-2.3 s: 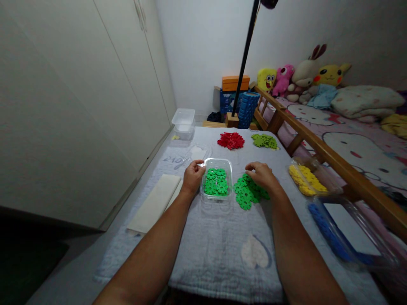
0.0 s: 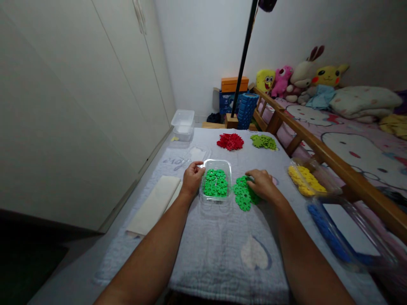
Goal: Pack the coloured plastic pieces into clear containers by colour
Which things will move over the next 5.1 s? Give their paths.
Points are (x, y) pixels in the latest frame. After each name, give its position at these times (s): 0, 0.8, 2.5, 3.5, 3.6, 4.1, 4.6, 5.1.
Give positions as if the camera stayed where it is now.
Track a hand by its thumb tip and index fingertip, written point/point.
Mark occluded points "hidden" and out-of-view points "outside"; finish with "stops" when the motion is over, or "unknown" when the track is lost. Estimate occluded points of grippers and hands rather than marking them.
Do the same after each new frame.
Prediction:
green plastic flower disc: hidden hidden (262, 179) (230, 177) (230, 178) hidden hidden hidden
right hand: (248, 182)/(244, 176) (247, 172)/(245, 174) (261, 179)/(263, 178) (235, 176)/(233, 177) (233, 177)/(230, 177) (245, 171)/(240, 169) (263, 183)/(258, 180) (263, 178)/(265, 176)

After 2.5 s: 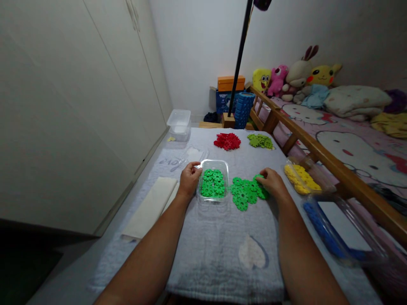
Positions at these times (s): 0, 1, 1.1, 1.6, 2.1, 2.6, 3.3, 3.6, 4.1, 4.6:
green plastic flower disc: (259, 178) (228, 177) (227, 178) hidden hidden hidden hidden hidden hidden hidden
green plastic flower disc: hidden hidden hidden hidden (258, 180) (259, 177) (227, 177) (224, 173) hidden hidden
right hand: (258, 178)/(260, 177) (232, 176)/(230, 177) (230, 177)/(228, 178) (242, 171)/(237, 169) (260, 182)/(255, 180) (260, 177)/(262, 176) (231, 177)/(231, 176) (229, 176)/(228, 174) (247, 173)/(244, 171) (239, 182)/(239, 180)

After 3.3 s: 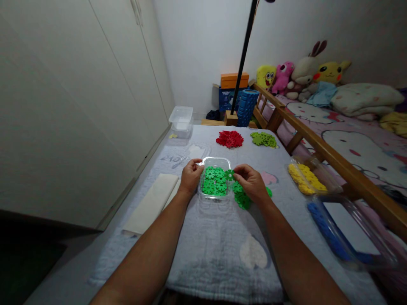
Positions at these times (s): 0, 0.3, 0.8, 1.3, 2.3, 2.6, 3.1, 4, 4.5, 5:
green plastic flower disc: hidden hidden hidden (246, 179) (219, 181) hidden hidden hidden hidden hidden
green plastic flower disc: hidden hidden hidden hidden hidden hidden (251, 181) (234, 177) hidden hidden
right hand: (233, 175)/(234, 174) (231, 174)/(231, 172) (250, 171)/(247, 169) (241, 180)/(241, 178) (222, 179)/(220, 177) (245, 170)/(242, 168) (250, 182)/(247, 180) (235, 172)/(235, 172) (240, 172)/(235, 169) (243, 184)/(241, 181)

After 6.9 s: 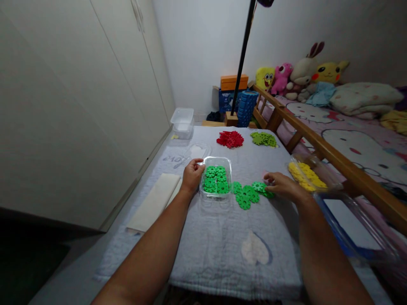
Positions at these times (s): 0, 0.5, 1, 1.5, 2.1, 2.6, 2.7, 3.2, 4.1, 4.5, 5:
green plastic flower disc: hidden (260, 183) (263, 180) (240, 174) hidden hidden hidden hidden hidden hidden hidden
green plastic flower disc: hidden (247, 178) (247, 178) hidden hidden (247, 177) (247, 178) (229, 170) hidden hidden hidden
green plastic flower disc: hidden hidden hidden hidden hidden hidden hidden hidden (253, 180) (254, 179) (230, 170)
right hand: (266, 187)/(263, 183) (261, 182)/(257, 181) (261, 183)/(261, 182) (242, 173)/(240, 168) (237, 171)/(233, 165) (249, 180)/(249, 176) (250, 178)/(249, 176) (235, 170)/(233, 173) (254, 178)/(251, 175) (254, 179)/(252, 177) (233, 169)/(231, 169)

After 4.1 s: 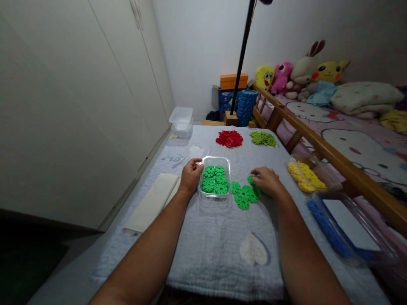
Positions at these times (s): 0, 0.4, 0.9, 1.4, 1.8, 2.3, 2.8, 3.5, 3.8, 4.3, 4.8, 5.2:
green plastic flower disc: (252, 180) (253, 180) (229, 170) hidden hidden hidden hidden hidden hidden hidden hidden hidden
green plastic flower disc: hidden hidden hidden hidden (268, 189) (258, 182) (262, 183) hidden hidden hidden hidden hidden
green plastic flower disc: hidden hidden hidden hidden hidden (251, 180) (251, 180) (251, 180) (251, 180) (253, 180) (224, 174) hidden
right hand: (253, 178)/(250, 175) (253, 180)/(251, 177) (231, 169)/(230, 169) (245, 163)/(242, 161) (266, 190)/(264, 185) (254, 180)/(255, 177) (257, 183)/(257, 182) (232, 161)/(229, 158) (249, 168)/(248, 167) (248, 180)/(253, 178) (226, 172)/(227, 171) (229, 171)/(224, 166)

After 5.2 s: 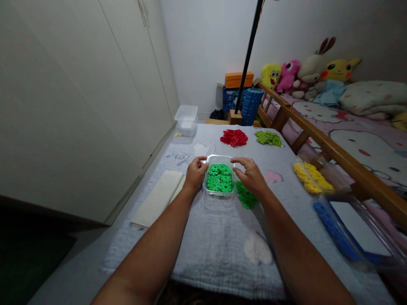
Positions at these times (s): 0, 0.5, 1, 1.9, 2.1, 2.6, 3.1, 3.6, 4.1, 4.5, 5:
green plastic flower disc: (249, 177) (249, 177) (249, 177) (249, 177) (249, 176) (249, 167) hidden hidden hidden hidden hidden
green plastic flower disc: hidden hidden hidden (242, 184) (242, 184) (242, 184) (242, 184) (243, 183) (243, 166) (220, 167) hidden
right hand: (234, 170)/(229, 164) (239, 187)/(238, 182) (245, 180)/(247, 179) (245, 165)/(243, 164) (251, 174)/(251, 173) (250, 165)/(250, 166) (235, 167)/(230, 165) (243, 186)/(244, 183) (245, 165)/(247, 166) (225, 162)/(223, 162) (255, 189)/(253, 186)

